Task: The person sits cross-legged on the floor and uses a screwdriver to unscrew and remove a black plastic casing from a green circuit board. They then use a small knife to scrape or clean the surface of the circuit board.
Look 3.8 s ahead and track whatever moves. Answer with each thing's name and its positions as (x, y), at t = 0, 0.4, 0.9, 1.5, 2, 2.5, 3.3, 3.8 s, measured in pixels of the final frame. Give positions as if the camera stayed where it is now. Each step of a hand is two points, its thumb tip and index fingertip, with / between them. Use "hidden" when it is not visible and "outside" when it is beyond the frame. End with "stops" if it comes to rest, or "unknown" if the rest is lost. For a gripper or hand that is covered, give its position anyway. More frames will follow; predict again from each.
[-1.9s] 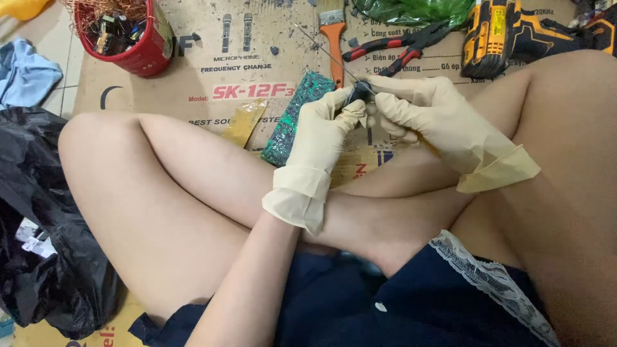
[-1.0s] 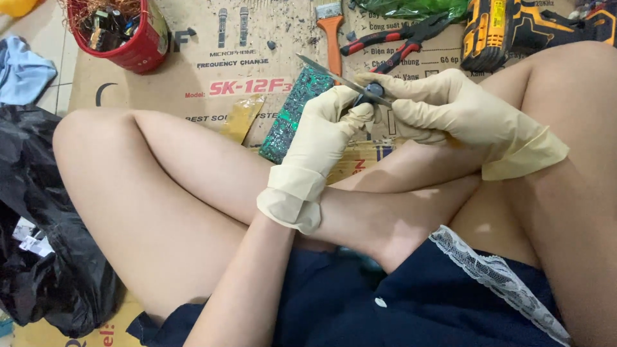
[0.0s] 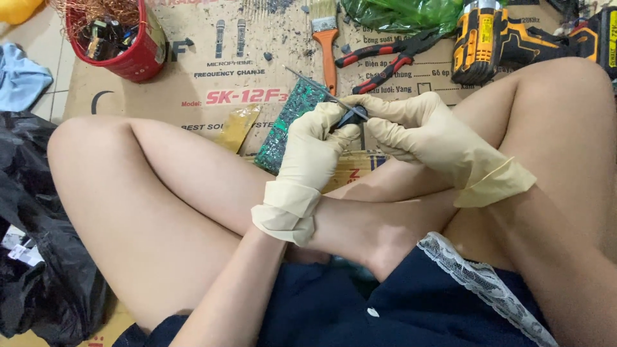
small black cylindrical component: (355, 115) (344, 115) (353, 109) (350, 96) (331, 95) (238, 70) (124, 39) (124, 39)
yellow-handled knife: (364, 117) (357, 111) (367, 106) (404, 96) (416, 82) (415, 90) (417, 62) (425, 63)
left hand: (351, 135)/(352, 115) (350, 126)/(349, 109) (354, 122)/(358, 108) (336, 103)/(349, 89) (315, 90)/(325, 88) outside/(114, 10) (310, 108)/(276, 95) (319, 127)/(291, 107)
right hand: (372, 129)/(350, 105) (361, 124)/(348, 96) (373, 122)/(357, 90) (394, 90)/(369, 65) (421, 66)/(407, 52) (417, 73)/(411, 74) (396, 82)/(407, 38) (382, 105)/(393, 95)

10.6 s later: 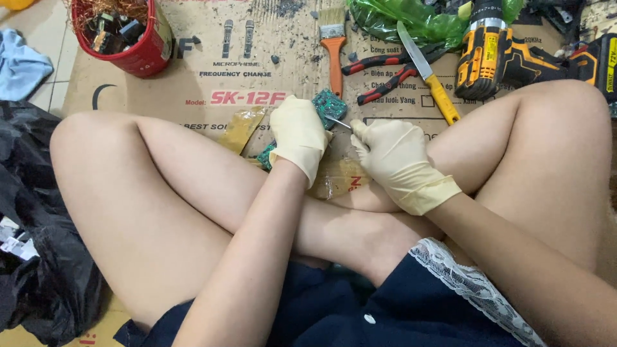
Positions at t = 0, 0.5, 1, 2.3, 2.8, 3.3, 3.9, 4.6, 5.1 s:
screwdriver with amber handle: (359, 132) (356, 125) (356, 128) (362, 116) (364, 117) (366, 108) (358, 117) stops
right hand: (349, 135)/(363, 140) (347, 130)/(356, 128) (348, 135)/(356, 130) (357, 122)/(368, 121) (359, 118)/(370, 120) (365, 117)/(367, 100) (352, 119)/(366, 113) (351, 112)/(369, 112) (351, 114)/(367, 112)

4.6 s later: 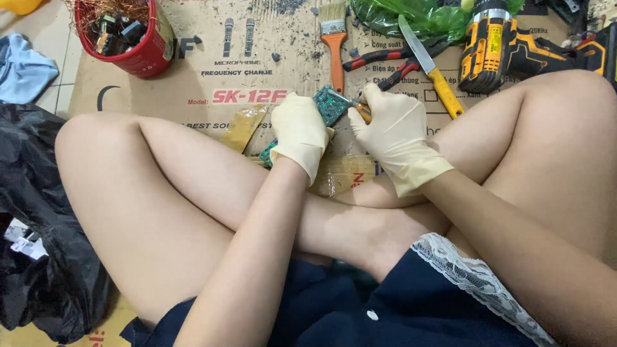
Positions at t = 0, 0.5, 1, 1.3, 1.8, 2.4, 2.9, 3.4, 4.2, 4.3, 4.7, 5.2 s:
screwdriver with amber handle: (360, 107) (360, 111) (359, 108) (358, 109) (362, 115) stops
right hand: (352, 109)/(370, 109) (352, 111)/(368, 109) (351, 109)/(367, 108) (350, 109)/(366, 109) (351, 114)/(366, 112) (350, 116)/(363, 114) (351, 119)/(362, 115) (349, 121)/(359, 116) (350, 120)/(363, 118) (349, 121)/(362, 119) (349, 121)/(363, 120) (356, 121)/(367, 117)

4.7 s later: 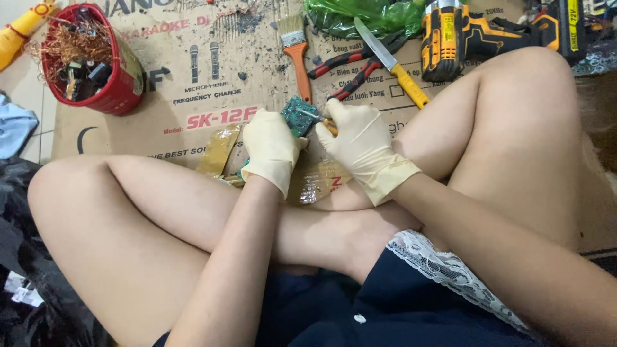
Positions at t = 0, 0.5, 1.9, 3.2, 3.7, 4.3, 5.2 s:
screwdriver with amber handle: (327, 122) (326, 120) (323, 116) (324, 113) (322, 110) (321, 118) (320, 117)
right hand: (314, 126)/(328, 122) (322, 123)/(333, 118) (321, 117)/(329, 112) (323, 115)/(332, 109) (320, 114)/(328, 109) (321, 124)/(328, 115) (320, 119)/(327, 114)

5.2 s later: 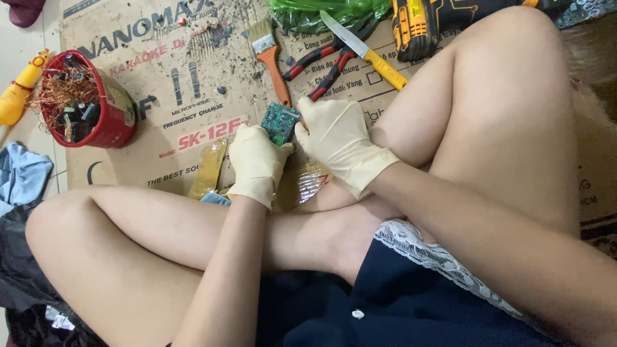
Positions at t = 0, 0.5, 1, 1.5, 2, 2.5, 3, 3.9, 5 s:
right hand: (302, 123)/(308, 117) (305, 126)/(311, 115) (306, 127)/(310, 115) (304, 124)/(310, 112) (300, 117)/(309, 108) (293, 119)/(302, 115) (293, 122)/(302, 116) (297, 135)/(304, 129) (304, 122)/(315, 125)

